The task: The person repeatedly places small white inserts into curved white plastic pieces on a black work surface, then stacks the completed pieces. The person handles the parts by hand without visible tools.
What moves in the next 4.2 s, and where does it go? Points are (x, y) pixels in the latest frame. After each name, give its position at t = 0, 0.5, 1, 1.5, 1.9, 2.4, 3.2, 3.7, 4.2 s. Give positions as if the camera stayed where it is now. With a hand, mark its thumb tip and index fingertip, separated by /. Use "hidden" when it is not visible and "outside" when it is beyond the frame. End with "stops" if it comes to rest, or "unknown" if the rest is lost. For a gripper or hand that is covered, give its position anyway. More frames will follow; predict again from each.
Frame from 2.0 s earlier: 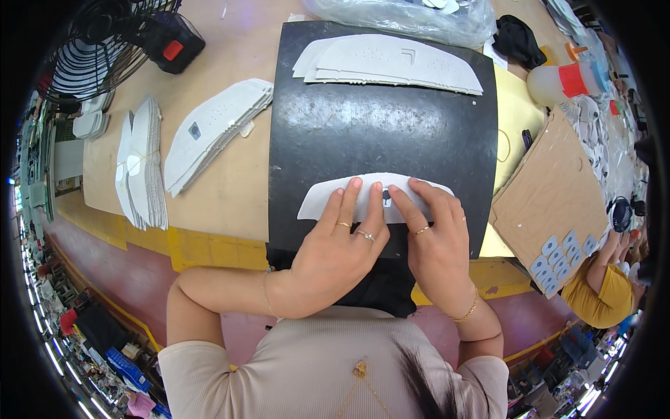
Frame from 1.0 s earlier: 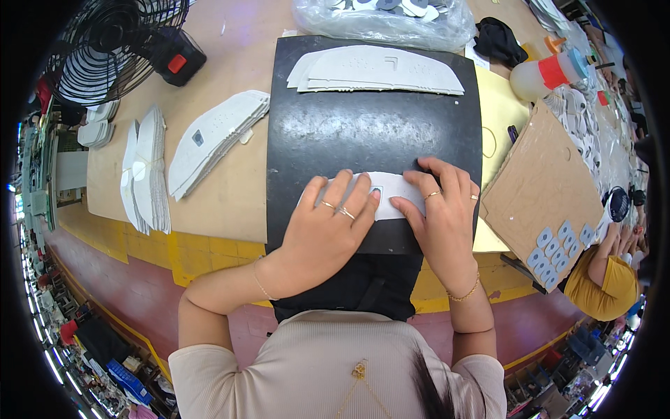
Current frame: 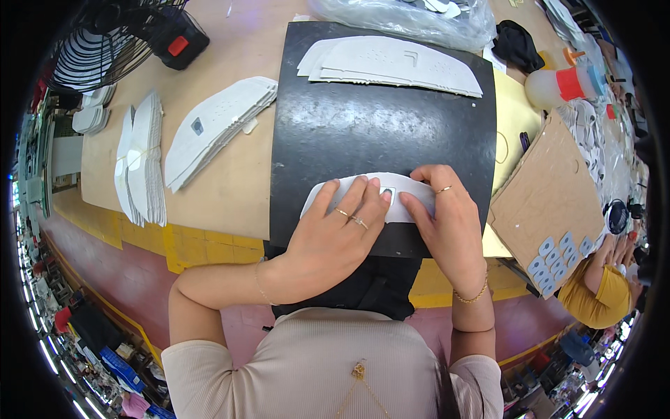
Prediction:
curved white panel with logo insert: (379, 196) (383, 191) (379, 191) (383, 191) (382, 192) (393, 193) (235, 104) (220, 108) (208, 115)
left hand: (360, 228)/(380, 196) (352, 231)/(369, 201) (358, 230)/(369, 210) (359, 228)/(370, 207) (348, 216)/(369, 198) (358, 179)/(352, 163) (201, 112)/(195, 111) (187, 116)/(180, 113) (345, 66)/(344, 45)
right hand: (407, 195)/(417, 178) (408, 196)/(409, 180) (406, 222)/(401, 191) (406, 231)/(393, 197) (415, 214)/(396, 175) (509, 230)/(516, 201) (584, 247)/(589, 237) (577, 247)/(584, 237) (581, 248)/(583, 247)

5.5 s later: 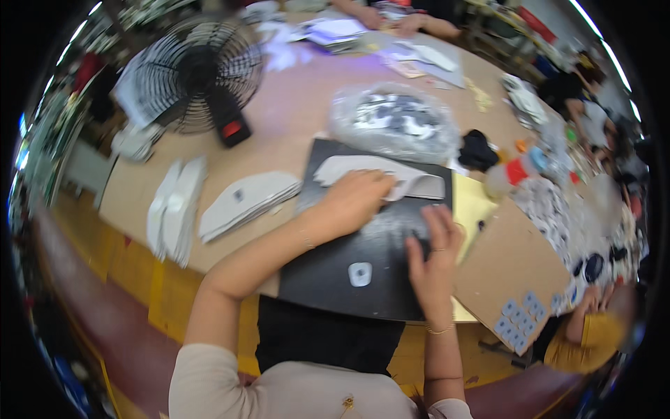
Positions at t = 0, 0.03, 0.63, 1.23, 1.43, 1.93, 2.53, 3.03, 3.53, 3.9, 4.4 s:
curved white panel with cutout: (398, 180) (392, 180) (361, 315) (347, 318) (350, 317) (351, 311) (356, 283) (356, 278) stops
left hand: (372, 198)/(378, 188) (378, 202)/(383, 192) (338, 307)/(350, 295) (320, 320)/(338, 307) (333, 318)/(337, 313) (338, 314)/(337, 309) (338, 289)/(339, 280) (341, 288)/(342, 274) stops
right hand: (403, 244)/(413, 214) (410, 238)/(424, 206) (390, 311)/(390, 302) (375, 316)/(375, 309) (373, 319)/(376, 313) (375, 317)/(378, 312) (378, 291)/(381, 282) (372, 286)/(380, 276) stops

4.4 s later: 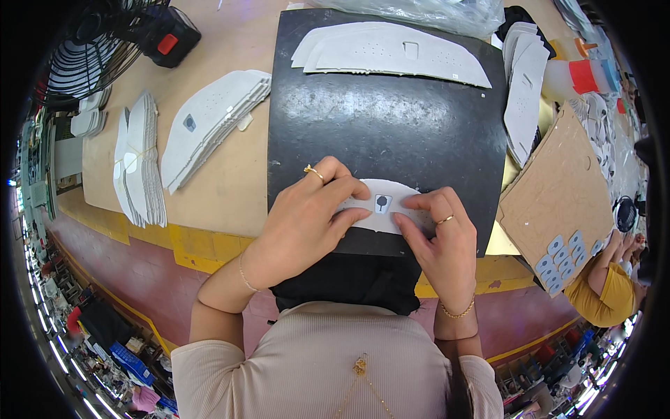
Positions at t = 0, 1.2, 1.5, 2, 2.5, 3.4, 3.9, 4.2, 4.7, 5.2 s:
curved white panel with cutout: (379, 204) (378, 203) (377, 202) (377, 202) (378, 202) (388, 212) (368, 242) (361, 261) (375, 237) (379, 208)
left hand: (361, 215)/(359, 197) (362, 211)/(359, 196) (359, 216)/(361, 196) (357, 218)/(362, 198) (357, 218)/(366, 198) (373, 201)/(373, 201) (372, 206)/(369, 206) (376, 226)/(368, 205) (344, 232)/(342, 218) (357, 222)/(352, 200)
right hand: (399, 215)/(411, 203) (398, 214)/(408, 199) (397, 214)/(399, 194) (400, 219)/(396, 194) (402, 223)/(394, 201) (396, 229)/(383, 209) (396, 263)/(392, 252) (394, 273)/(389, 263) (411, 236)/(414, 219) (406, 214)/(416, 202)

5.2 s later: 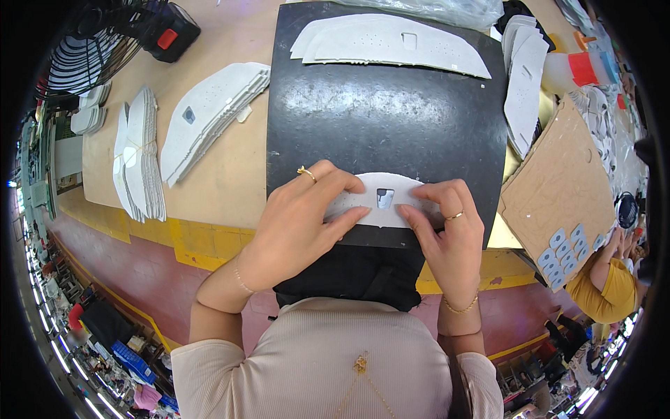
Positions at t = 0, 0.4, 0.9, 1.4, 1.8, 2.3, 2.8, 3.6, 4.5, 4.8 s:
curved white panel with cutout: (379, 199) (377, 195) (376, 194) (376, 193) (376, 194) (376, 194) (376, 194) (376, 192) (420, 207) (307, 143)
small white insert with tree logo: (382, 195) (382, 195) (382, 195) (382, 195) (382, 195) (382, 195) (382, 195) (382, 195) (377, 191) (269, 141)
left hand: (357, 214)/(352, 191) (358, 207)/(352, 186) (357, 206)/(352, 185) (357, 205)/(352, 184) (355, 209)/(352, 185) (357, 204)/(352, 183) (358, 205)/(361, 182) (354, 217)/(371, 184) (345, 177)/(339, 168) (239, 138)/(232, 138)
right hand: (406, 205)/(417, 193) (400, 204)/(413, 193) (400, 204)/(414, 194) (398, 206)/(413, 194) (398, 207)/(413, 194) (399, 205)/(411, 193) (398, 205)/(403, 188) (400, 229)/(394, 195) (516, 225)/(526, 195) (591, 238)/(599, 227)

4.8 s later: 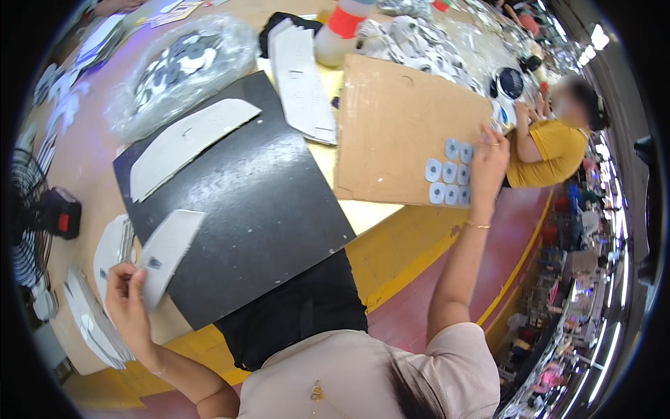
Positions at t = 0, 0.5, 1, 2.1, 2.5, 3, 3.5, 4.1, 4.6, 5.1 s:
curved white panel with cutout: (164, 255) (103, 272) (106, 265) stops
small white insert with tree logo: (154, 263) (104, 278) stops
curved white panel with cutout: (192, 139) (192, 139) (192, 139) (192, 135) (239, 269) (235, 258) stops
small white insert with tree logo: hidden (496, 132) (487, 127) (228, 252) stops
left hand: (140, 270)/(137, 272) (101, 278)/(100, 281) (132, 269)/(92, 237) (173, 158)/(170, 144) (195, 287)/(193, 284) (230, 273)/(209, 261) (233, 272)/(210, 259) (231, 272)/(210, 259) (231, 271)/(210, 258) (230, 268)/(218, 251)
right hand: (480, 141)/(480, 125) (496, 133)/(496, 122) (494, 133)/(494, 123) (246, 228)/(232, 201) (283, 249)/(273, 233) (263, 249)/(259, 243) (255, 253)/(257, 240) (255, 252)/(256, 238) stops

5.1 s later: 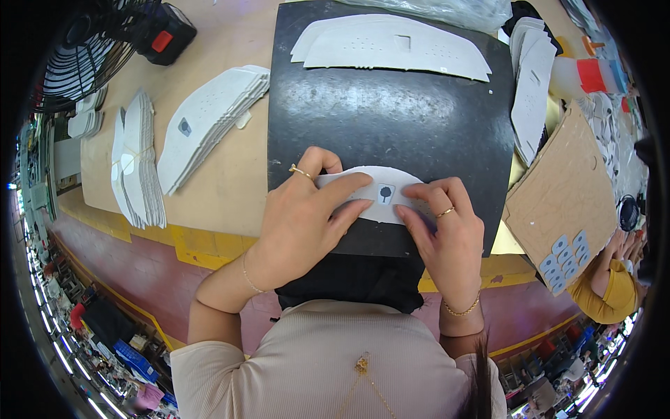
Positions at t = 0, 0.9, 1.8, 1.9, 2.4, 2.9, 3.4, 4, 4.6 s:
curved white panel with cutout: (372, 193) (374, 193) (377, 198) (379, 199) (393, 195) (200, 110) (194, 116) stops
small white insert with tree logo: (385, 193) (386, 192) (386, 195) (387, 195) (384, 191) (185, 119) stops
curved white panel with cutout: (396, 43) (396, 43) (396, 43) (396, 43) (396, 43) (396, 43) (396, 43) (411, 41) (410, 55)
left hand: (361, 206)/(362, 181) (349, 214)/(368, 184) (351, 229)/(379, 205) (351, 228)/(380, 204) (357, 178)/(355, 160) (165, 130)/(161, 125) (316, 59)/(305, 26) (360, 39)/(357, 21) (371, 39)/(369, 31)
right hand: (401, 207)/(410, 192) (403, 209)/(408, 194) (426, 313)/(430, 297) (430, 374)/(442, 373) outside outside outside (590, 243)/(599, 235) (577, 242)/(581, 241)

